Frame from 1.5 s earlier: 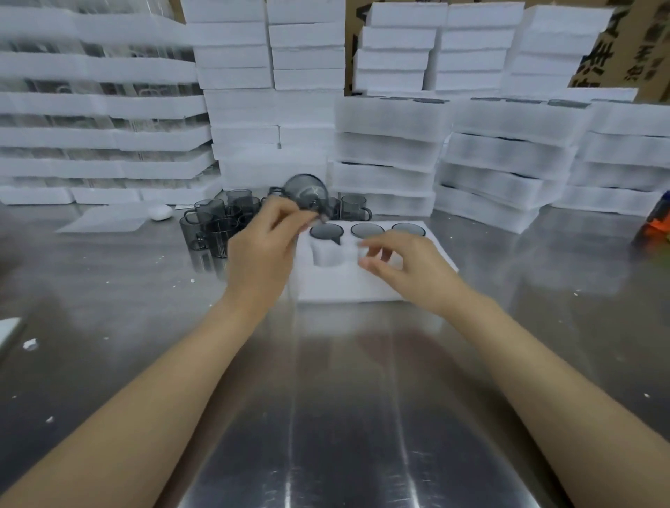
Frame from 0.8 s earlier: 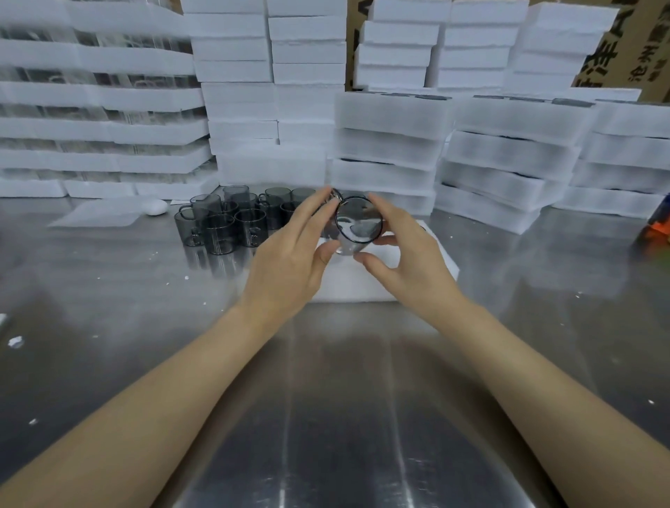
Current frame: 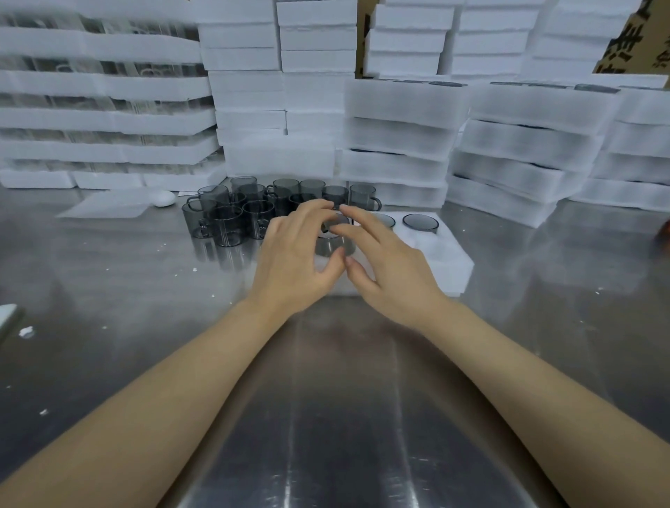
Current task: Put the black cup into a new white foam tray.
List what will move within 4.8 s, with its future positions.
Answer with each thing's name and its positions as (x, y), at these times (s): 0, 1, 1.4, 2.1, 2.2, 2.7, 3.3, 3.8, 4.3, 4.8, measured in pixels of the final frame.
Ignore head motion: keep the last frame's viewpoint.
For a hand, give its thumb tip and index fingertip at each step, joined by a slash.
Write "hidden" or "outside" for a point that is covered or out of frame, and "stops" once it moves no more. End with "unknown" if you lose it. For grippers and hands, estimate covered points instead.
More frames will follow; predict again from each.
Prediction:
black glass cup: (227, 225) (227, 225) (227, 220) (341, 199) (357, 210) (355, 212) (397, 209) (382, 230) (379, 244) (382, 246)
left hand: (340, 246)/(337, 213) (242, 230)/(222, 194) (245, 237)/(234, 215) (316, 223)/(342, 208) (334, 226)/(362, 220) (344, 235)/(353, 221) (355, 253)/(348, 231) (361, 269)/(351, 232) (350, 246)/(353, 234) (271, 235)/(261, 205)
right hand: (346, 255)/(331, 220) (344, 274)/(327, 238) (338, 281)/(317, 234) (361, 246)/(379, 183) (367, 243)/(374, 190) (352, 260)/(370, 193) (389, 231)/(404, 182) (377, 239)/(378, 201) (374, 253)/(365, 225) (363, 279)/(361, 225)

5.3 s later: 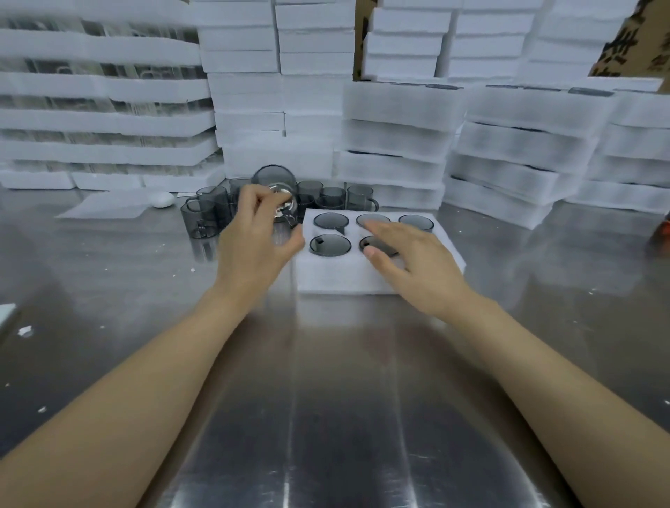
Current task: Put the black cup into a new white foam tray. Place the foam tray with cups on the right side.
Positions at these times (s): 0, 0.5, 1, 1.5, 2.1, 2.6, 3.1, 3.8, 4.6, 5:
white foam tray: (377, 253) (377, 253) (377, 253) (377, 253) (377, 253) (378, 252) (474, 238) (475, 227) stops
white foam tray: (278, 156) (278, 156) (278, 156) (278, 156) (278, 156) (278, 156) (278, 156) (278, 156) (276, 142) (263, 164)
black glass cup: (330, 245) (330, 245) (330, 245) (330, 245) (330, 245) (330, 245) (430, 219) hidden hidden (430, 209)
black glass cup: (377, 246) (377, 246) (377, 246) (377, 246) (377, 246) (377, 246) (470, 230) (471, 217) stops
black glass cup: (276, 192) (372, 220) (409, 213) (424, 234) (427, 246) (484, 245) (537, 244) (519, 227) stops
left hand: (299, 225)/(287, 196) (336, 241)/(359, 208) (320, 229)/(329, 181) (308, 229)/(314, 199) (311, 230)/(318, 210) (305, 225)/(306, 215) (305, 227)/(309, 221) (311, 232)/(310, 240) (298, 229)/(300, 238) (241, 224)/(250, 219)
right hand: (368, 246)/(362, 215) (370, 242)/(382, 187) (390, 222)/(411, 173) (413, 234)/(427, 205) (385, 252)/(402, 221) (370, 279)/(367, 248) (463, 246)/(464, 236) (406, 230)/(388, 216) (314, 170)/(314, 158) (325, 206)/(325, 194)

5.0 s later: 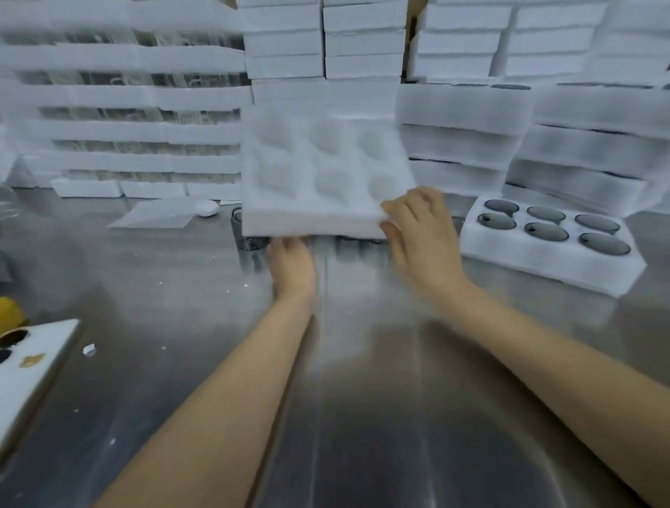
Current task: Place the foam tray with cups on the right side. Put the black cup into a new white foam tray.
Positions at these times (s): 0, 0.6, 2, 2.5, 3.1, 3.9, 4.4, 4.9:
white foam tray: (327, 176) (417, 293) (427, 298) (425, 296) (414, 307) (409, 332) (382, 339) (382, 338)
black glass cup: (249, 230) (249, 230) (357, 211) (387, 218) (356, 218) (368, 232) (396, 242) (398, 249)
left hand: (294, 237)/(303, 232) (316, 244)/(330, 244) (359, 228)/(355, 224) (388, 240)/(373, 200) (387, 236)/(354, 212) (395, 241)/(358, 247) (392, 248)/(385, 214) (385, 244)/(387, 231)
right hand: (391, 220)/(389, 207) (494, 256)/(470, 270) (454, 315)/(443, 313) (442, 326)/(437, 312) (412, 331)/(412, 310) (446, 291)/(460, 319) (426, 302)/(412, 311) (428, 287)/(419, 242)

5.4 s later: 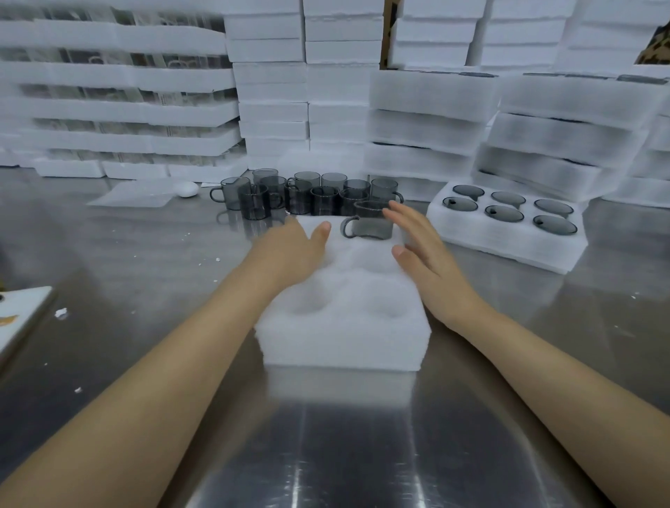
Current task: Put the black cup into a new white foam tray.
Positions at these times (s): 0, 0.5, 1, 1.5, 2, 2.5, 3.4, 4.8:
black glass cup: (384, 191) (384, 191) (384, 191) (384, 191) (384, 191) (381, 193) (389, 156) (376, 226)
left hand: (322, 221)/(289, 218) (360, 236)/(363, 217) (367, 243)/(360, 225) (367, 243)/(368, 212) (373, 243)/(363, 218) (367, 238)/(364, 216) (361, 245)/(360, 239) (382, 251)/(368, 202)
right hand: (392, 244)/(380, 211) (400, 245)/(385, 218) (400, 242)/(379, 235) (403, 232)/(381, 216) (383, 234)/(369, 239) (388, 194)/(374, 178) (409, 156)/(398, 147) (375, 240)/(374, 211)

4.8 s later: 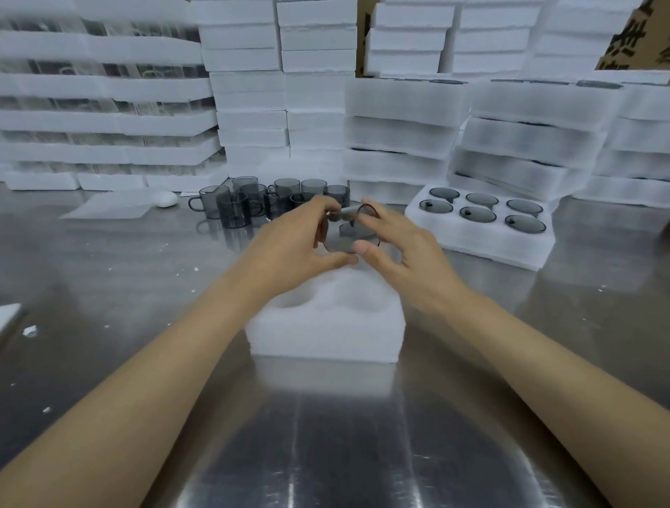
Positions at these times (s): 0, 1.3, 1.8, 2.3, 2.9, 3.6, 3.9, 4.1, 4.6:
black glass cup: (351, 230) (359, 248) (354, 257) (354, 257) (351, 247) stops
black glass cup: (337, 196) (337, 196) (337, 196) (337, 196) (337, 196) (339, 205) (346, 201) (372, 185) (361, 199)
left hand: (358, 255)/(344, 207) (346, 236)/(344, 255) (338, 259)/(350, 236) (338, 255)/(346, 235) (345, 252)/(346, 237) (322, 234)/(343, 235) (313, 238)/(342, 235) (306, 242)/(339, 233) (308, 230)/(327, 219)
right hand: (350, 244)/(349, 216) (366, 251)/(357, 223) (365, 246)/(349, 229) (372, 237)/(357, 224) (369, 207)/(365, 200) (358, 217)/(354, 206) (362, 215)/(362, 206) (383, 208)/(378, 202) (392, 239)/(380, 233)

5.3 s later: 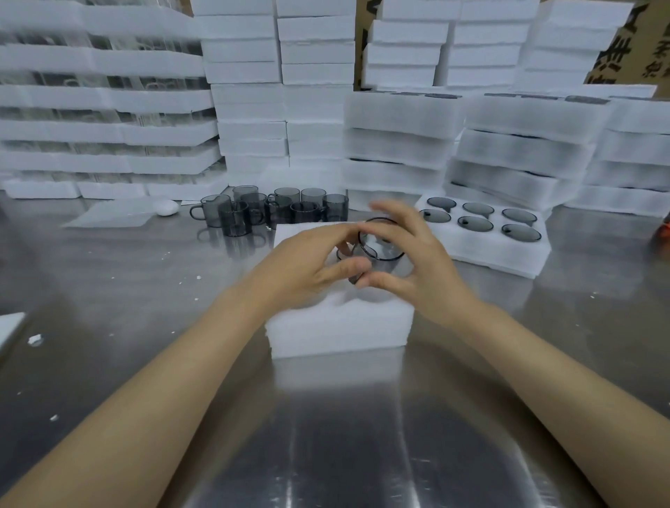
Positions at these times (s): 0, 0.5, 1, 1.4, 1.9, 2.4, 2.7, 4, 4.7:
white foam tray: (340, 291) (340, 291) (340, 291) (340, 291) (340, 291) (370, 271) (369, 270) (383, 267) (386, 264)
black glass cup: (353, 257) (353, 257) (353, 257) (353, 257) (353, 257) (382, 236) stops
black glass cup: (376, 247) (368, 270) (368, 278) (368, 283) (368, 287) (422, 252) (428, 240) stops
black glass cup: (236, 219) (236, 219) (236, 219) (236, 219) (236, 219) (236, 219) (237, 217) (303, 203) (321, 232)
left hand: (373, 256)/(372, 239) (345, 218)/(374, 252) (340, 216)/(345, 259) (319, 205)/(337, 254) (250, 197)/(296, 217) (259, 257)/(261, 240) (261, 248)/(250, 228) (304, 223)/(301, 212) (340, 237)/(314, 249)
right hand: (353, 281)/(357, 221) (338, 294)/(337, 247) (355, 263)/(333, 244) (360, 295)/(338, 266) (354, 304)/(333, 278) (462, 261)/(433, 254) (362, 315)/(348, 283) (440, 287)/(425, 299) (390, 297)/(362, 294)

